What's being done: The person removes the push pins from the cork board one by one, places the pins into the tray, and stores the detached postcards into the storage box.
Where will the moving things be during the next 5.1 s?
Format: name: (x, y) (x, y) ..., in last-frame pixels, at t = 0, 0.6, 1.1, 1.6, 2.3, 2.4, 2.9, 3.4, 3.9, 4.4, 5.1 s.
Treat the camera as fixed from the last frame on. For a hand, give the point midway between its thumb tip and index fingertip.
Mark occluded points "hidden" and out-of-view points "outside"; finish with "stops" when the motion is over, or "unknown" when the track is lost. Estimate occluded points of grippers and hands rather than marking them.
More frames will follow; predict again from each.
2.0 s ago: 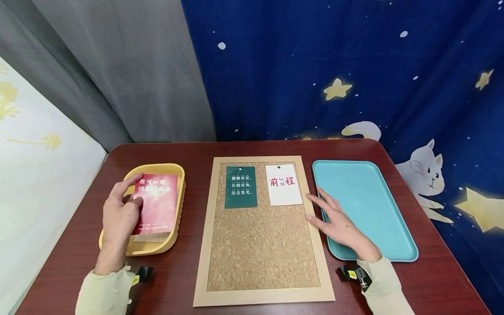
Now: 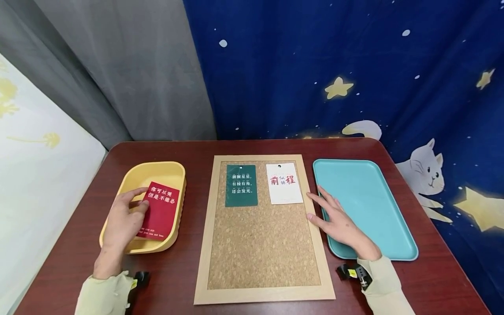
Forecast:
left hand: (141, 196) (141, 198) (143, 197) (144, 197) (150, 189) (153, 189) (168, 187) (188, 190) (210, 197) (224, 204) (228, 198)

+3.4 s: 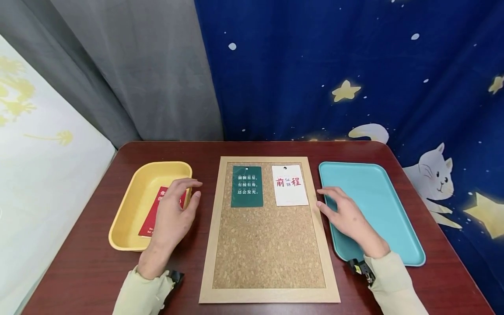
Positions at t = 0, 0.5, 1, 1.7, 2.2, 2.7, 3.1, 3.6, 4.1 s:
left hand: (196, 190) (217, 197) (230, 205) (234, 199) (233, 198) (235, 198) (235, 198) stops
right hand: (314, 197) (307, 196) (298, 195) (289, 190) (282, 187) (274, 183) (267, 180) (262, 179) (257, 178)

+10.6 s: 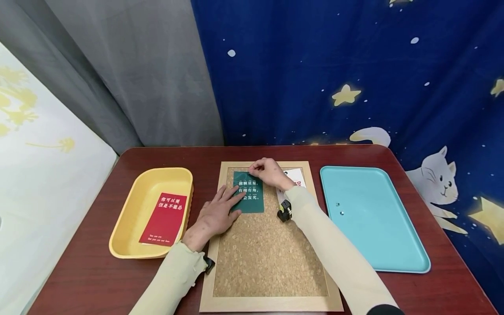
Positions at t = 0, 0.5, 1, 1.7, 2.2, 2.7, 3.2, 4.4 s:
silver push pin: (250, 171) (251, 171) (259, 170) (272, 172) (280, 174) (288, 173) (297, 174) (317, 181)
right hand: (245, 171) (247, 170) (255, 171) (269, 173) (276, 175) (285, 173) (294, 174) (315, 181)

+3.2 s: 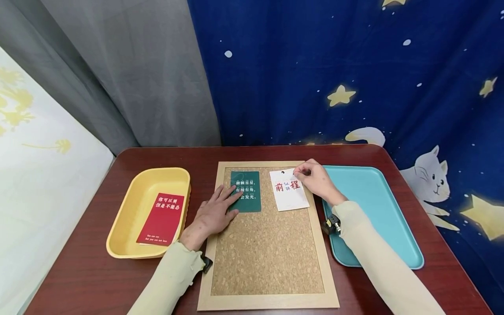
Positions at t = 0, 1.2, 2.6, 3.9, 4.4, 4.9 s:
silver push pin: (294, 173) (314, 180) (322, 185) hidden hidden hidden
right hand: (291, 173) (311, 180) (321, 184) (304, 186) stops

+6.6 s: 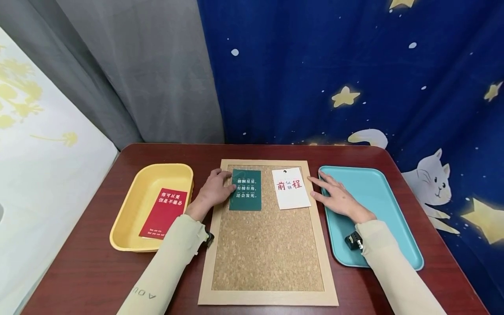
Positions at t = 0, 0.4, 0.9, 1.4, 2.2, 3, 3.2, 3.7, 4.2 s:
left hand: (228, 179) (227, 177) (228, 177) (230, 176) (231, 176) (232, 173) stops

